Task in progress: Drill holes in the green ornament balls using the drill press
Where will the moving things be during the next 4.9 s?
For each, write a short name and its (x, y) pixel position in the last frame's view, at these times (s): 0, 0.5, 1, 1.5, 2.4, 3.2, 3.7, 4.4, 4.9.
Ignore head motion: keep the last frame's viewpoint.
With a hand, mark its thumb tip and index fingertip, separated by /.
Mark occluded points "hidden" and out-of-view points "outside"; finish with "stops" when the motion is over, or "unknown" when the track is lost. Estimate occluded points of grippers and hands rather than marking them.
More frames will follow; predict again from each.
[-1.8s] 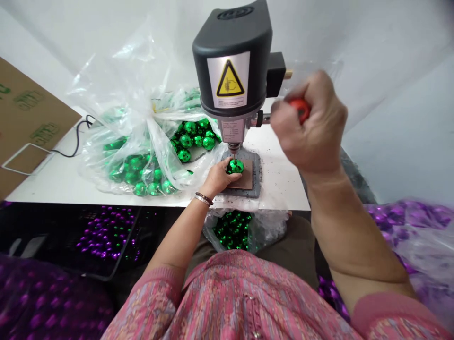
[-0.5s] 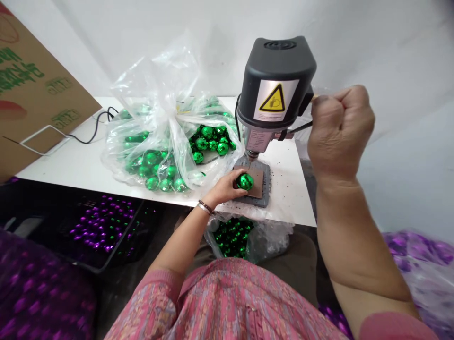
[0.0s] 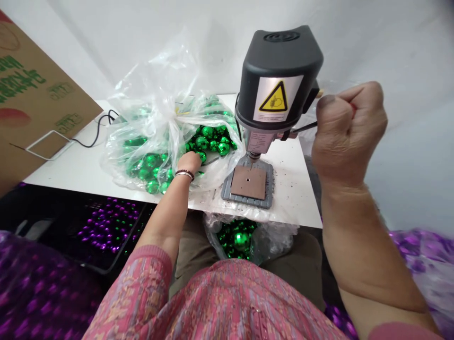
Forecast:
drill press lever with red handle: (336, 116) (342, 118) (337, 91) (335, 82) (312, 162) (308, 172) (336, 118) (344, 114) (343, 101)
shiny green ornament ball: (201, 158) (216, 162) (241, 174) (244, 174) (249, 176) (250, 176) (243, 216) hidden hidden
shiny green ornament ball: hidden hidden hidden hidden hidden hidden hidden (225, 160) (242, 174)
left hand: (200, 156)/(198, 157) (222, 160)/(216, 153) (243, 175)/(243, 172) (248, 180)/(245, 166) (253, 184)/(248, 165) (253, 184)/(249, 165) (230, 183)/(232, 169) (224, 163)/(225, 158) (245, 179)/(241, 168)
right hand: (329, 94)/(329, 114) (329, 104)/(337, 121) (333, 66)/(347, 86) (336, 52)/(344, 77) (300, 155)/(303, 157) (299, 162)/(299, 163) (324, 100)/(331, 116) (328, 96)/(337, 115) (322, 82)/(347, 100)

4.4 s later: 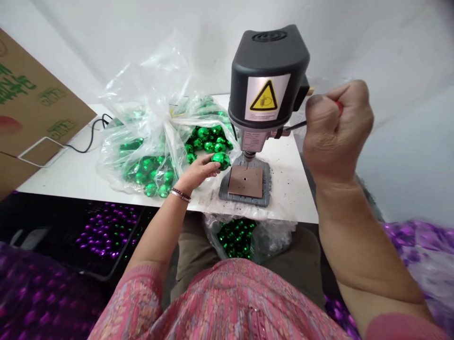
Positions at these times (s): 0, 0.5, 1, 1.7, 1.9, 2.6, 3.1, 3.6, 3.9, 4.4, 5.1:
drill press lever with red handle: (332, 110) (331, 98) (330, 100) (305, 162) (301, 168) (330, 118) (328, 121) (326, 125) (326, 125) (323, 80) (326, 78)
shiny green ornament ball: (221, 161) (239, 174) (246, 174) (246, 175) (247, 174) (242, 189) hidden hidden hidden hidden hidden
shiny green ornament ball: hidden hidden hidden hidden hidden hidden (219, 146) (218, 156) (227, 177) (235, 178) (243, 174)
left hand: (220, 164)/(221, 158) (242, 178)/(238, 167) (249, 182)/(246, 164) (250, 183)/(246, 163) (249, 183)/(246, 164) (243, 201)/(245, 178) (220, 151)/(215, 142) (219, 158)/(217, 144) (224, 175)/(224, 163) (240, 183)/(233, 167) (246, 180)/(243, 166)
right hand: (317, 94)/(325, 112) (310, 80)/(334, 97) (310, 81)/(333, 99) (291, 157)/(293, 156) (290, 161)/(291, 160) (316, 100)/(324, 120) (312, 111)/(312, 123) (312, 115)/(317, 127) (312, 109)/(317, 125) (319, 50)/(328, 76) (323, 47)/(332, 74)

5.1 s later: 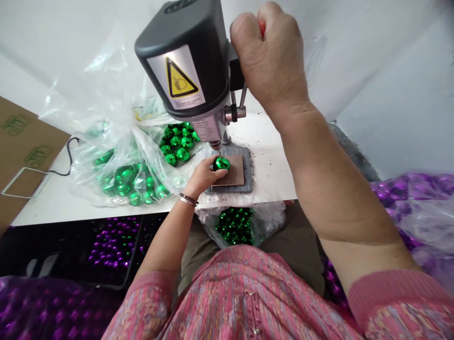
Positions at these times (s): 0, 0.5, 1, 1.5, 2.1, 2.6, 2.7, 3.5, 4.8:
drill press lever with red handle: (257, 45) (260, 83) (257, 140) (255, 150) (261, 89) (260, 96) (259, 98) (260, 53) (258, 43)
shiny green ornament ball: (221, 165) (225, 164) (225, 165) (225, 165) (221, 180) hidden hidden hidden hidden
shiny green ornament ball: hidden hidden hidden hidden hidden (182, 153) (184, 154) (213, 171) (224, 165)
left hand: (225, 170)/(221, 157) (230, 172)/(223, 155) (230, 172)/(225, 156) (230, 172)/(226, 155) (223, 192)/(223, 167) (187, 157)/(180, 148) (189, 158)/(182, 147) (217, 173)/(216, 160) (228, 170)/(222, 155)
right hand: (244, 8)/(257, 39) (239, 77)/(258, 83) (242, 139)/(248, 137) (244, 148)/(245, 144) (240, 74)/(254, 90) (239, 86)/(250, 98) (239, 87)/(251, 98) (239, 36)/(258, 54) (237, 16)/(260, 40)

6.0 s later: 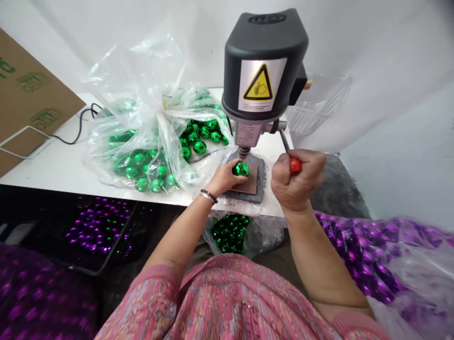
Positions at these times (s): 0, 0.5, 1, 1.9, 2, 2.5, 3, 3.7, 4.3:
drill press lever with red handle: (293, 163) (318, 122) (322, 118) (318, 122) (319, 123) (328, 73) (327, 64) (326, 108) (295, 161)
shiny green ornament ball: (241, 170) (240, 173) (231, 210) hidden hidden hidden hidden hidden hidden
shiny green ornament ball: (200, 147) (200, 147) (200, 147) (213, 155) (214, 158) (229, 170) (235, 169) (241, 170) (241, 170)
left hand: (246, 178)/(242, 160) (243, 182)/(242, 162) (229, 209)/(234, 185) (209, 152)/(212, 144) (212, 158)/(216, 150) (233, 172)/(231, 163) (240, 175)/(235, 162) (244, 179)/(239, 159) (245, 179)/(241, 160)
right hand: (283, 157)/(287, 154) (304, 117)/(308, 129) (311, 108)/(316, 117) (305, 113)/(309, 121) (304, 113)/(310, 121) (311, 53)/(334, 71) (320, 41)/(331, 63) (305, 93)/(323, 107) (282, 157)/(284, 152)

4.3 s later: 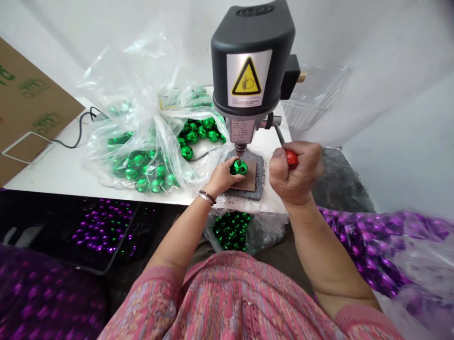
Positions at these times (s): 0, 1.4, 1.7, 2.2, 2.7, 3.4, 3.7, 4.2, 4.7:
drill press lever with red handle: (289, 157) (312, 112) (311, 113) (312, 113) (315, 58) (320, 61) (301, 137) (290, 156) (306, 130)
shiny green ornament ball: (187, 152) (187, 154) (204, 152) (227, 170) (232, 168) (238, 167) stops
left hand: (243, 177)/(239, 158) (188, 158)/(188, 147) (203, 153)/(205, 145) (231, 176)/(227, 161) (236, 174)/(234, 162) (242, 177)/(239, 159) stops
right hand: (276, 153)/(279, 148) (296, 103)/(301, 114) (297, 102)/(302, 115) (294, 96)/(306, 113) (304, 35)/(322, 55) (298, 46)/(323, 61) (287, 130)/(295, 137) (277, 153)/(279, 148) (290, 124)/(291, 132)

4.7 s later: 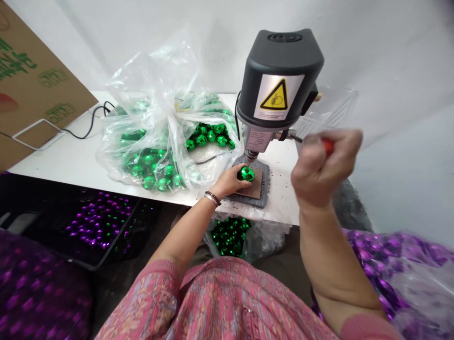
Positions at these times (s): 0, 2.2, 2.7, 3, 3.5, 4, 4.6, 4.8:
drill press lever with red handle: (323, 145) (324, 142) (323, 141) (322, 143) (320, 145) (321, 146) (329, 129) (339, 99)
clear plastic bag of green balls: (167, 138) (167, 138) (170, 123) (168, 132) (167, 139) stops
shiny green ornament ball: hidden hidden hidden hidden hidden (193, 170) (221, 181) (231, 185)
left hand: (249, 184)/(246, 165) (71, 129)/(74, 121) (85, 90)/(95, 93) (109, 162)/(90, 155) (202, 183)/(211, 180) (195, 171)/(190, 162) unknown
right hand: (309, 139)/(308, 146) (306, 135)/(314, 139) (306, 134)/(313, 137) (305, 136)/(312, 139) (304, 140)/(312, 142) (304, 140)/(310, 143) (320, 117)/(322, 129) (330, 80)/(341, 96)

